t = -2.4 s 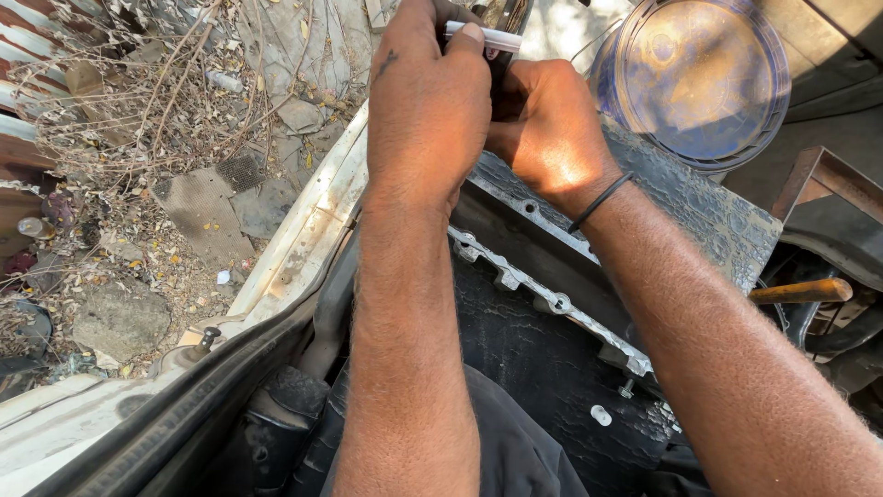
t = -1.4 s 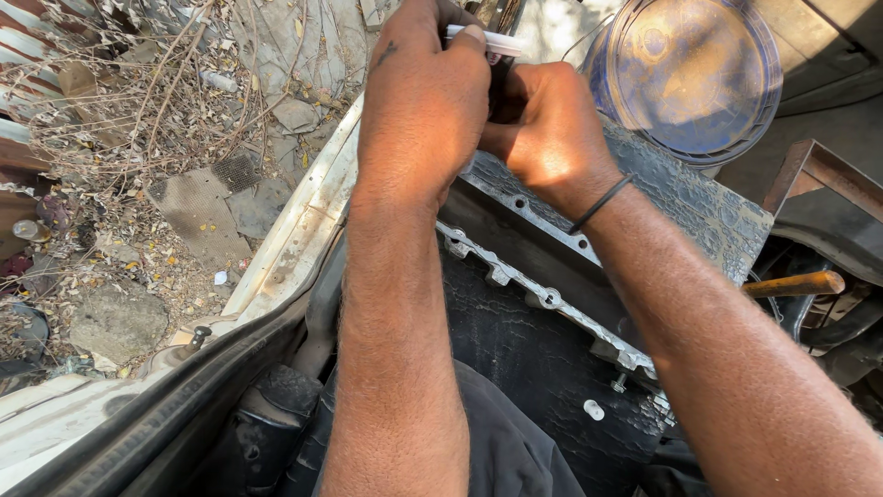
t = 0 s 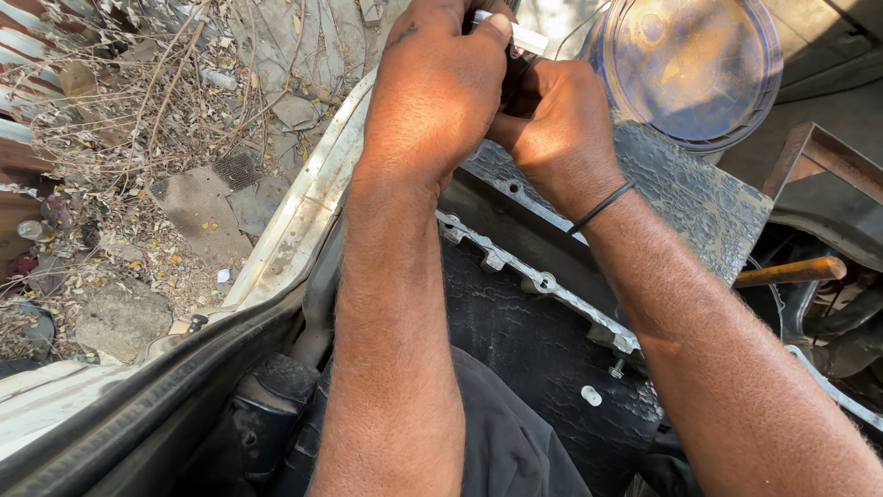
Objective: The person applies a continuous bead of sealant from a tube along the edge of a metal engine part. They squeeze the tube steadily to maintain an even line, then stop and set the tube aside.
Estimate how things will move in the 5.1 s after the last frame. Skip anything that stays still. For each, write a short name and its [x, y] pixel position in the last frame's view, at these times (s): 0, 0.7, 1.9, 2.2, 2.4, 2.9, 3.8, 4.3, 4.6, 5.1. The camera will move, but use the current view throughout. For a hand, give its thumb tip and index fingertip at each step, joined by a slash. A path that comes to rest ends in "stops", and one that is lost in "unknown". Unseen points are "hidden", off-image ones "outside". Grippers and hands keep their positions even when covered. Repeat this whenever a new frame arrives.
white and black sealant tube: [515, 66] [523, 57] [508, 71] [511, 73] [516, 83] [516, 78] [559, 107] [550, 95] [551, 95] [578, 110]
left hand: [495, 18]/[495, 16] [514, 9]/[524, 4] [496, 9]/[504, 44] [494, 28]/[505, 52] [507, 27]/[514, 43] [504, 28]/[513, 44] [564, 48]/[577, 54] [549, 39]/[556, 50] [550, 44]/[555, 55] [583, 57]/[601, 69]
right hand: [470, 122]/[486, 103] [532, 51]/[523, 25] [480, 116]/[481, 99] [486, 111]/[492, 93] [488, 118]/[500, 105] [493, 108]/[503, 102] [528, 127]/[544, 115] [525, 120]/[534, 111] [525, 118]/[536, 111] [553, 127]/[563, 128]

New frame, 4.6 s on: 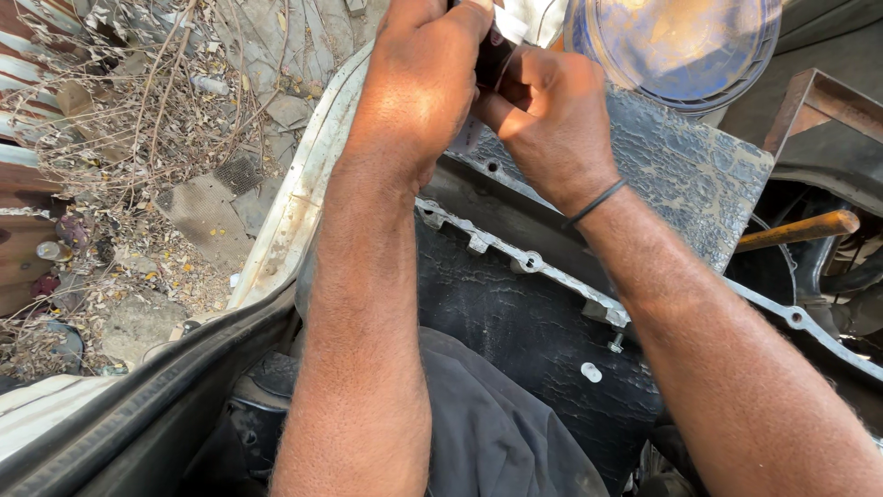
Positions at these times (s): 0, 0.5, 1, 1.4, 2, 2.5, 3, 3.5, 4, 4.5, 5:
white and black sealant tube: [490, 69] [519, 81] [517, 86] [520, 86] [526, 100] [547, 112] [550, 91] [558, 91] [578, 100] [605, 114] [635, 124]
left hand: [475, 15]/[486, 26] [510, 25]/[533, 35] [508, 31]/[526, 36] [513, 35]/[533, 37] [540, 43]/[540, 56] [576, 74]/[567, 77] [570, 27]/[562, 14] [563, 50]/[546, 31] [582, 65]/[557, 35] [617, 73]/[604, 40] [652, 81]/[632, 66]
right hand: [469, 97]/[479, 88] [498, 101]/[511, 101] [491, 103]/[508, 101] [495, 106]/[515, 112] [501, 114]/[515, 121] [512, 131]/[527, 115] [504, 148]/[523, 119] [507, 149]/[521, 129] [520, 160]/[533, 140] [545, 170]/[559, 152] [569, 170]/[583, 155]

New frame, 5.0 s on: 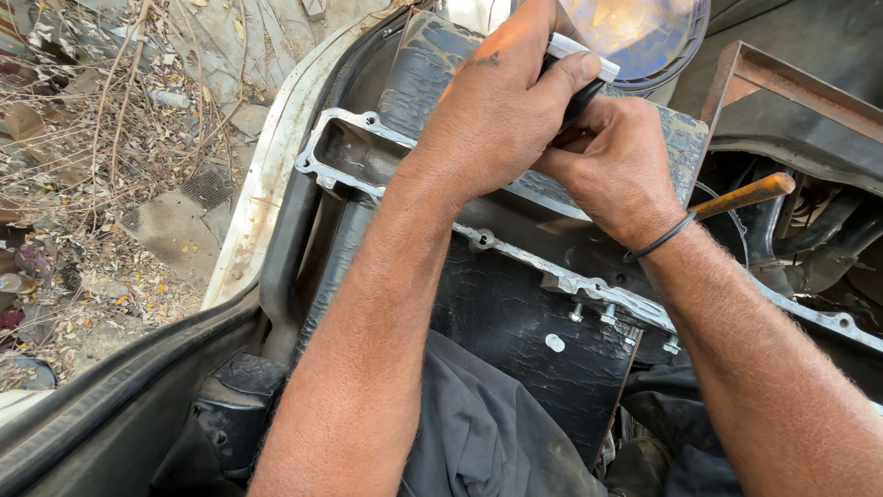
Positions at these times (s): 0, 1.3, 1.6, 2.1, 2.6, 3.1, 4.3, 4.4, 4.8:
white and black sealant tube: [579, 102] [612, 126] [630, 147] [675, 171] [681, 183] [647, 159] [708, 189] [706, 185] [731, 193]
left hand: [588, 59]/[570, 46] [628, 85]/[607, 76] [656, 108]/[630, 108] [701, 136]/[671, 118] [712, 152]/[697, 127] [671, 131]/[647, 111] [750, 211]/[744, 175] [752, 202]/[750, 172] [779, 187]/[760, 178]
right hand: [524, 152]/[537, 136] [555, 172]/[568, 159] [563, 190]/[580, 179] [601, 204]/[617, 194] [614, 208]/[627, 202] [576, 187]/[591, 187] [649, 229]/[668, 210] [655, 230]/[671, 212] [689, 216]/[708, 183]

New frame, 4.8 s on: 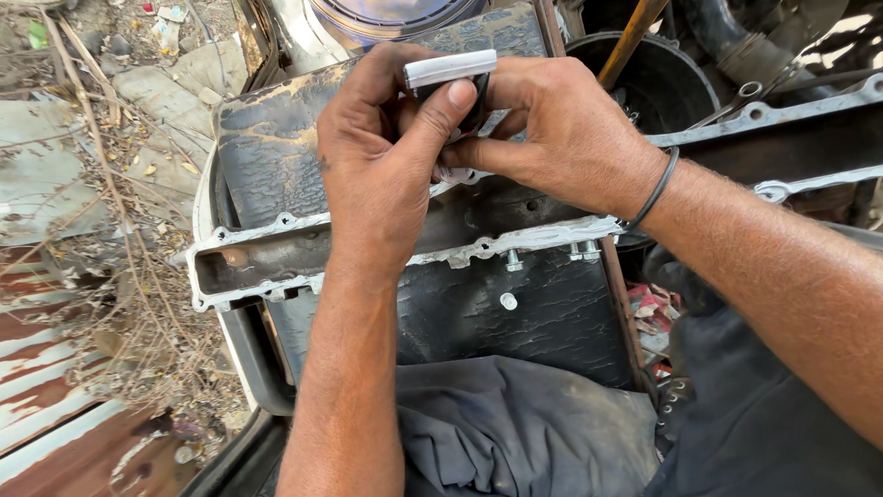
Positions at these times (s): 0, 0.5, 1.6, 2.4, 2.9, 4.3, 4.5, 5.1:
white and black sealant tube: [455, 113] [459, 113] [477, 111] [465, 117] [512, 108] [589, 88] [595, 81] [609, 64]
left hand: [466, 87]/[452, 89] [462, 83]/[448, 83] [481, 75]/[467, 74] [470, 78]/[457, 77] [517, 71]/[507, 58] [615, 36]/[604, 44] [620, 27]/[609, 38] [649, 5]/outside
right hand: [453, 152]/[447, 111] [453, 138]/[460, 117] [471, 127]/[497, 129] [454, 137]/[473, 131] [497, 120]/[518, 119] [570, 99]/[593, 110] [571, 87]/[596, 99] [589, 80]/[611, 80]

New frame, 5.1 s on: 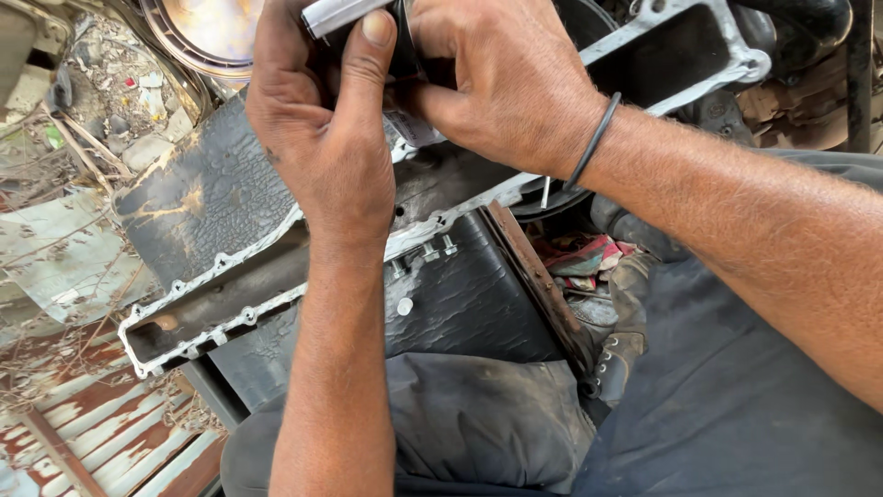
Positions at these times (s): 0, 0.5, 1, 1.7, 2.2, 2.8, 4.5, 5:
white and black sealant tube: [400, 76] [437, 59] [484, 18] [482, 19] outside outside outside outside
left hand: [379, 19]/[359, 4] outside/[417, 2] outside outside outside outside outside outside
right hand: [410, 87]/[431, 80] [448, 69]/[462, 61] [476, 34]/[499, 25] [475, 40]/[506, 34] [496, 10]/[524, 7] outside outside outside

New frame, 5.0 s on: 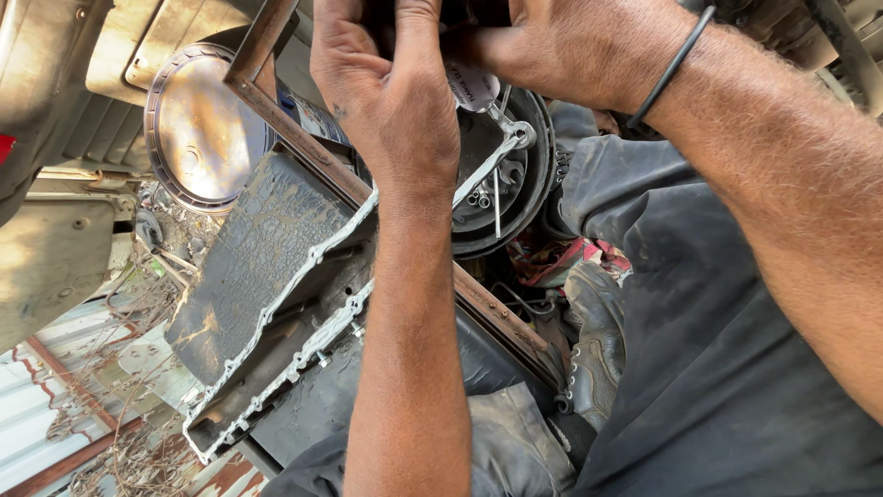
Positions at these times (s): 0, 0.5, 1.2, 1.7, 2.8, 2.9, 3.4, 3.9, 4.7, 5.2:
white and black sealant tube: [461, 64] [471, 76] [492, 87] [435, 109] [376, 199] [371, 205] [244, 256] [252, 293] [246, 227] [255, 241]
left hand: outside outside [466, 10]/[463, 13] [404, 55]/[402, 70] [342, 175]/[343, 193] [336, 186]/[336, 200] [146, 262]/[158, 255] [187, 300]/[177, 272] [283, 290]/[296, 273] [305, 278]/[313, 264]
right hand: [468, 47]/[472, 27] [470, 52]/[490, 34] [481, 72]/[527, 70] [442, 109]/[456, 94] [396, 201]/[400, 183] [391, 208]/[396, 190] [303, 120]/[291, 117] [328, 228]/[324, 221] [257, 238]/[251, 227] [305, 283]/[285, 267]

